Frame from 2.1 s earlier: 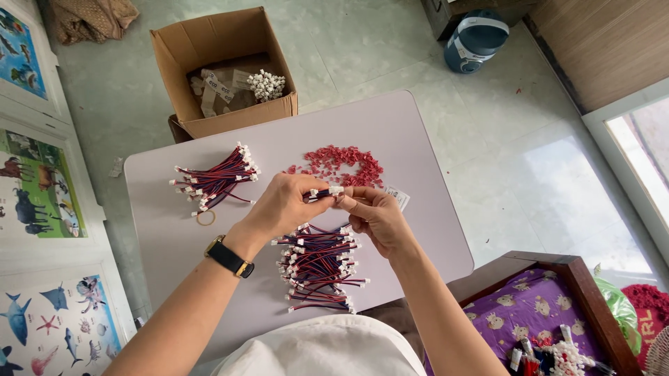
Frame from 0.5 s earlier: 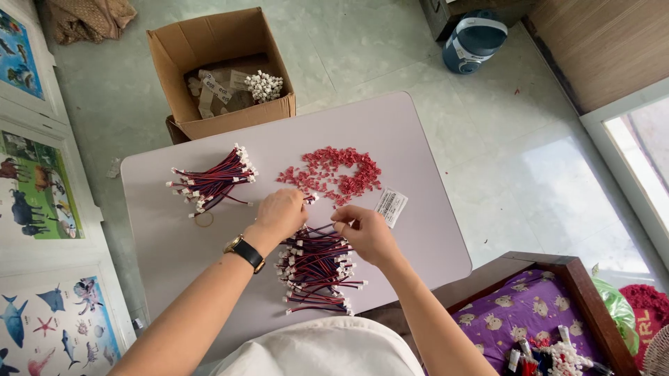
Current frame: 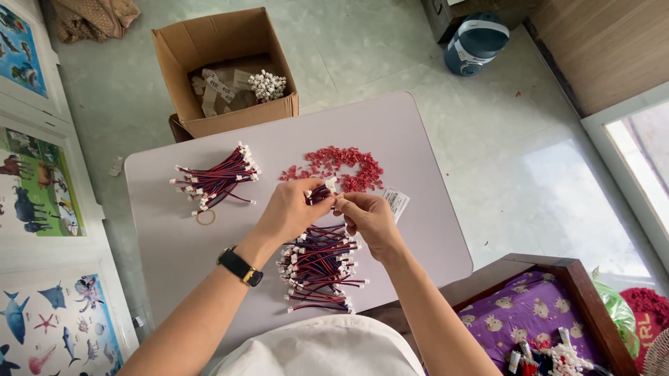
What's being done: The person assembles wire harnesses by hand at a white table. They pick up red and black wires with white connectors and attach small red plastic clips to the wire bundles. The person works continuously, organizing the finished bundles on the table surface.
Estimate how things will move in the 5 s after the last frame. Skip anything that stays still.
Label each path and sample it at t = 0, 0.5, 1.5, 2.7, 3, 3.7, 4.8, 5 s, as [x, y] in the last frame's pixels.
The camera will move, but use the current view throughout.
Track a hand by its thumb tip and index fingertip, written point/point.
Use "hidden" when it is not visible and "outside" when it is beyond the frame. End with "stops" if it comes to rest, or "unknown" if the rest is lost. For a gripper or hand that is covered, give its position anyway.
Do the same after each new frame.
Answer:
bundle of red and black wires with white connectors: [319, 193] [318, 200] [319, 192] [333, 189] [329, 195] [316, 196] [323, 175] [339, 184]
left hand: [333, 199]/[325, 201] [331, 207]/[330, 201] [337, 213]/[334, 202] [337, 195]/[338, 188] [339, 202]/[338, 195] [329, 203]/[326, 207] [326, 185]/[325, 187] [333, 196]/[334, 186]
right hand: [339, 201]/[334, 202] [341, 206]/[347, 191] [338, 205]/[334, 207] [351, 198]/[346, 199] [347, 201]/[343, 204] [343, 200]/[340, 203] [352, 234]/[350, 229] [349, 239]/[350, 231]

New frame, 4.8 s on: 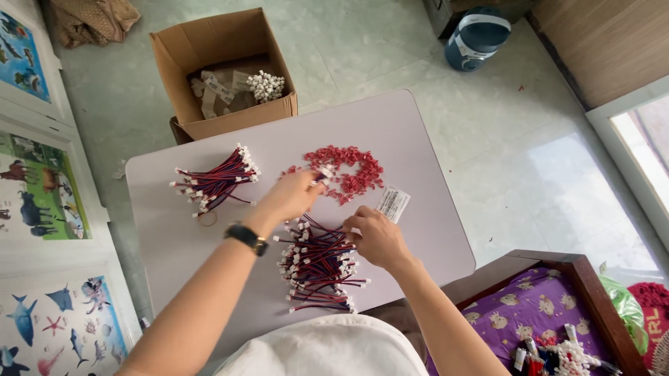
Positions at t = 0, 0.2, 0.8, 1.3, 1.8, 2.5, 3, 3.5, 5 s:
bundle of red and black wires with white connectors: [319, 178] [336, 186] [321, 174] [315, 185] [322, 206] [312, 202] [311, 188] [327, 205] [309, 197]
red and black wire with white connectors: [332, 232] [331, 233] [328, 229] [323, 218] [324, 224] hidden hidden hidden hidden
left hand: [322, 187]/[321, 190] [330, 198]/[331, 188] [327, 188]/[321, 179] [330, 202]/[331, 194] [332, 213]/[336, 205] [329, 215]/[320, 220] [316, 193]/[314, 205] [315, 208]/[318, 203] [331, 206]/[316, 209]
right hand: [350, 236]/[347, 230] [347, 241]/[348, 232] [341, 226]/[345, 222] [338, 212]/[338, 202] [340, 212]/[341, 215] [340, 204]/[337, 208] [353, 210]/[352, 206] [348, 221]/[348, 218] [336, 196]/[331, 201]

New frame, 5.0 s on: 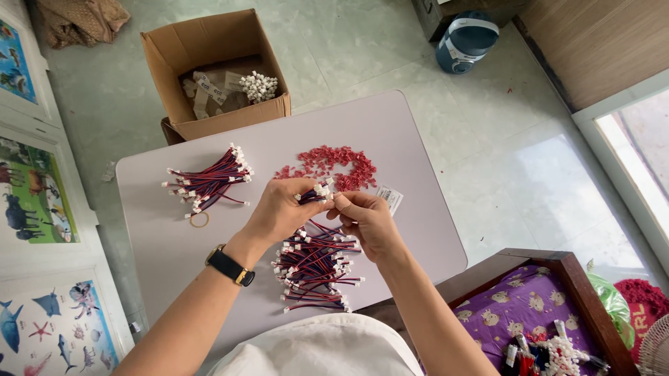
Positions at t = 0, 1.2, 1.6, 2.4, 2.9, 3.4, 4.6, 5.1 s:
bundle of red and black wires with white connectors: [311, 195] [319, 185] [315, 188] [315, 200] [310, 185] [289, 188] [301, 196] [301, 199]
left hand: [333, 204]/[318, 207] [323, 195]/[315, 193] [335, 199]/[331, 195] [325, 209]/[329, 206] [335, 206]/[329, 194] [297, 198]/[298, 211] [318, 202]/[315, 192] [317, 204]/[319, 202]
right hand: [338, 195]/[332, 200] [344, 216]/[344, 212] [339, 193]/[333, 193] [339, 201]/[338, 206] [333, 197]/[331, 203] [323, 202]/[323, 206] [329, 194]/[325, 195] [332, 197]/[325, 198]

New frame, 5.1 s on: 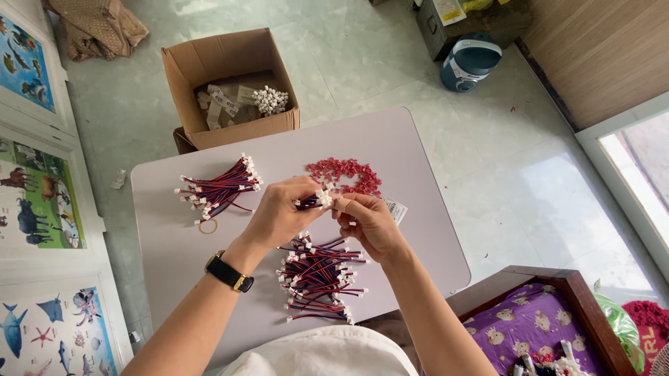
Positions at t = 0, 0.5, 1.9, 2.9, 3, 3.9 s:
left hand: [326, 207]/[328, 205] [321, 213]/[329, 208] [332, 213]/[327, 199] [309, 207]/[308, 200] [313, 210]/[310, 202] [338, 222]/[333, 226]
right hand: [339, 202]/[333, 203] [336, 206]/[328, 208] [329, 198]/[327, 208] [351, 228]/[350, 221] [351, 229]/[350, 221] [347, 221]/[349, 208]

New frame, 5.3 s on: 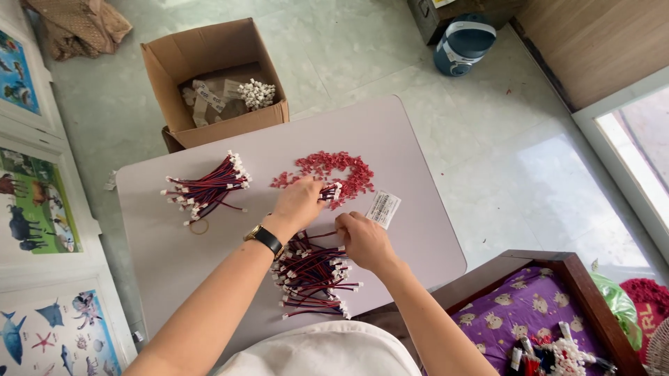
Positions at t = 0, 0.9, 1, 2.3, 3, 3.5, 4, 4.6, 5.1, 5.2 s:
bundle of red and black wires with white connectors: [327, 193] [312, 199] [310, 201] [307, 204] [320, 177] [327, 173] [311, 199] [299, 205] stops
red and black wire with white connectors: hidden [312, 237] [312, 237] [312, 237] [317, 240] [322, 223] hidden hidden hidden hidden
left hand: [321, 205]/[319, 195] [336, 209]/[318, 215] [330, 209]/[314, 217] [329, 213]/[314, 218] [328, 191]/[322, 182] [325, 185]/[324, 178] [323, 208]/[317, 207] [324, 209]/[306, 222] [329, 206]/[316, 222] [330, 206]/[317, 221]
right hand: [344, 232]/[339, 231] [339, 205]/[335, 205] [340, 207]/[334, 205] [337, 204]/[332, 210] [340, 239]/[335, 236] [341, 214]/[342, 210] [328, 218]/[333, 206] [337, 201]/[331, 207] [333, 197]/[328, 202] [333, 195]/[328, 202]

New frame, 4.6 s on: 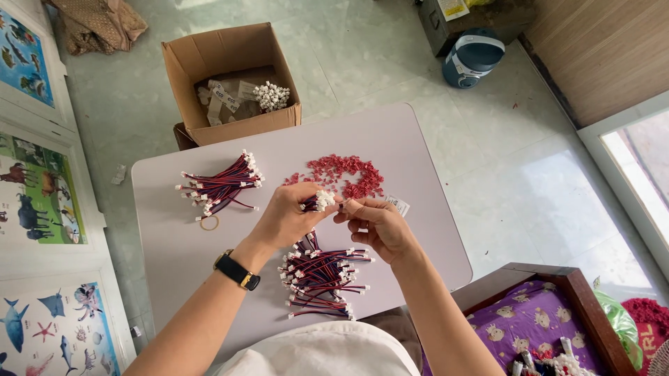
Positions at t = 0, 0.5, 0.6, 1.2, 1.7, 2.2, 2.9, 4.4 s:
bundle of red and black wires with white connectors: [315, 203] [318, 202] [317, 200] [308, 183] [343, 201] [324, 201] [327, 205] [314, 229]
red and black wire with white connectors: hidden hidden hidden [329, 252] [331, 252] [322, 230] [337, 225] hidden
left hand: [339, 208]/[321, 220] [343, 206]/[330, 221] [345, 206]/[331, 219] [318, 191]/[317, 209] [337, 210]/[334, 203] [337, 222]/[336, 210] [351, 207]/[339, 216] [315, 243]/[318, 237]
right hand: [349, 201]/[343, 207] [345, 197]/[340, 202] [346, 195]/[340, 202] [350, 255]/[344, 244] [350, 254]/[348, 250] [342, 216]/[339, 219] [352, 208]/[345, 207] [381, 229]/[380, 229]

